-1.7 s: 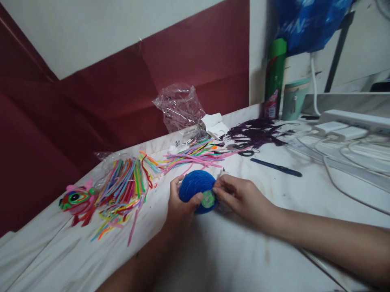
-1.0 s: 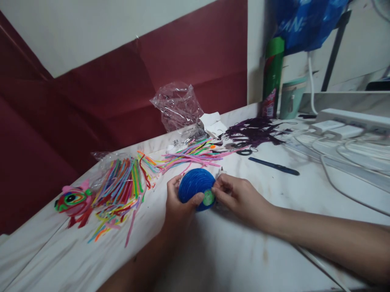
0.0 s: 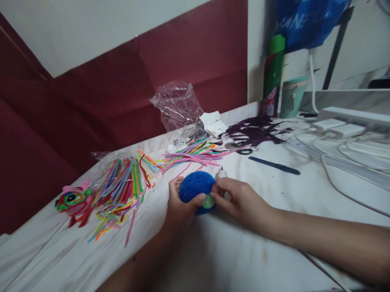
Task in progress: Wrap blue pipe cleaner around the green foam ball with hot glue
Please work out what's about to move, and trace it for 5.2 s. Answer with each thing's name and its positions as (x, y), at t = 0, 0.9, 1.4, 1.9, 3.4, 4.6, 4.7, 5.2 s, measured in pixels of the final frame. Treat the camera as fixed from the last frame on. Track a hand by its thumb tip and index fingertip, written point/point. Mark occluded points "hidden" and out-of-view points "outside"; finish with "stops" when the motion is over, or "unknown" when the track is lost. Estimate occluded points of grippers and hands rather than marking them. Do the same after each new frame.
green foam ball wrapped in blue pipe cleaner: (198, 191) (192, 190) (190, 189) (189, 189) (196, 189) (183, 184) stops
white hot glue gun: (222, 174) (222, 174) (222, 174) (222, 174) (222, 174) (222, 174) (222, 174) (223, 193)
left hand: (203, 193)/(183, 180) (186, 183)/(181, 180) (185, 182)/(178, 180) (186, 184)/(177, 180) (195, 192)/(183, 180) (178, 180)/(174, 173) stops
right hand: (214, 193)/(217, 202) (217, 188)/(213, 194) (217, 190)/(213, 195) (216, 193)/(213, 201) (213, 197)/(202, 177) (257, 157)/(257, 160) (256, 166)/(256, 170) (242, 196)/(236, 196)

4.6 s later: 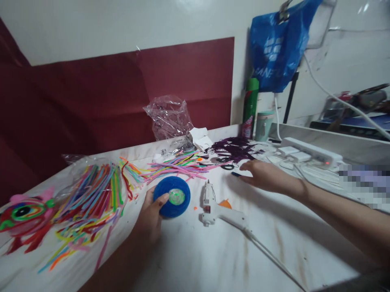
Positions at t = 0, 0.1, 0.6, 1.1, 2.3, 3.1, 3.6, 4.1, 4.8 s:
white hot glue gun: (221, 212) (221, 212) (214, 206) (220, 199) (218, 202) stops
right hand: (240, 173)/(240, 176) (239, 181)/(239, 185) (227, 210)/(222, 209) (216, 208)/(210, 218) (216, 212)/(216, 225) (216, 212)/(217, 225) (216, 213)/(217, 226) (217, 212)/(218, 224) (218, 216)/(218, 228)

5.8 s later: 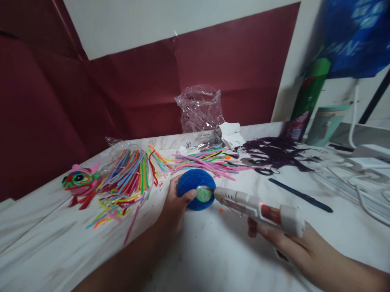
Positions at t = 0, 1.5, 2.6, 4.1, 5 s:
green foam ball wrapped in blue pipe cleaner: (197, 188) (195, 187) (206, 197) stops
white hot glue gun: (261, 210) (254, 198) hidden (253, 191) (253, 191)
left hand: (196, 190)/(186, 177) (191, 184)/(184, 174) (207, 199)/(194, 181) (208, 199)/(193, 183) (208, 199)/(192, 184)
right hand: (260, 223)/(254, 237) (254, 210)/(255, 218) (220, 196)/(215, 198) (222, 207)/(215, 207) (222, 210)/(212, 208)

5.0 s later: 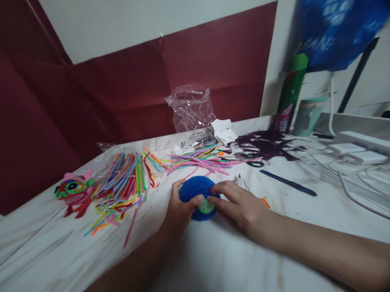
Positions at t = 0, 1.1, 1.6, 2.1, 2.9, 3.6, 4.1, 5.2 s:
green foam ball wrapped in blue pipe cleaner: (199, 196) (198, 196) (198, 195) (200, 196) (197, 198) (198, 199) (195, 194) (187, 187)
left hand: (203, 195)/(187, 183) (201, 196)/(187, 183) (200, 194)/(188, 182) (186, 182)/(189, 181) (195, 185)/(187, 183) (199, 192)/(186, 184) (192, 186)/(183, 182) (183, 180)/(176, 178)
right hand: (216, 205)/(206, 203) (215, 205)/(206, 204) (217, 202)/(208, 200) (217, 200)/(208, 197) (216, 206)/(206, 202) (220, 194)/(211, 195) (221, 172)/(229, 192) (216, 202)/(220, 211)

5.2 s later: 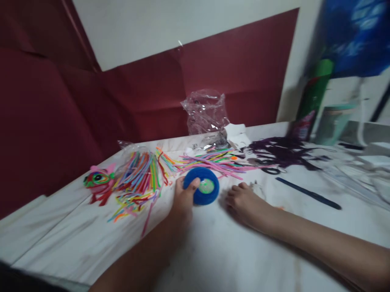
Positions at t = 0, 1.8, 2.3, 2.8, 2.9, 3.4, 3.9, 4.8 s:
green foam ball wrapped in blue pipe cleaner: (202, 186) (208, 194) (214, 195) (203, 188) (202, 188) (201, 185) (202, 186) (204, 188)
white hot glue gun: (258, 193) (258, 193) (258, 193) (258, 193) (258, 193) (258, 193) (259, 192) (252, 201)
left hand: (198, 178)/(190, 177) (210, 192)/(196, 182) (216, 196)/(199, 183) (201, 182)/(192, 179) (200, 181)/(191, 179) (199, 177)/(192, 175) (198, 179)/(191, 176) (202, 182)/(193, 178)
right hand: (229, 203)/(232, 212) (262, 167)/(259, 170) (259, 164)/(254, 165) (256, 172)/(256, 168) (258, 174)/(256, 170) (267, 201)/(271, 203) (269, 208)/(256, 199) (252, 220)/(248, 219)

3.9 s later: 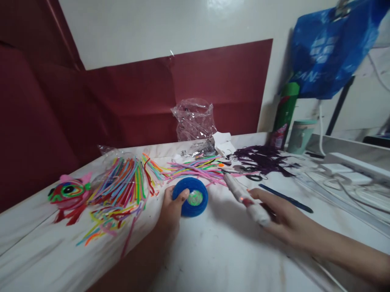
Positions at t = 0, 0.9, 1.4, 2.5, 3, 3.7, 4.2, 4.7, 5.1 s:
white hot glue gun: (249, 204) (245, 217) stops
left hand: (187, 189)/(180, 186) (191, 192)/(182, 188) (191, 193)/(181, 188) (188, 191)/(181, 187) (190, 192)/(181, 188) (191, 194)/(182, 188) (191, 193)/(182, 188) (194, 195)/(183, 189) (190, 193)/(181, 188)
right hand: (256, 217)/(244, 208) (241, 231)/(237, 231) (242, 230)/(239, 232) (243, 230)/(242, 233) stops

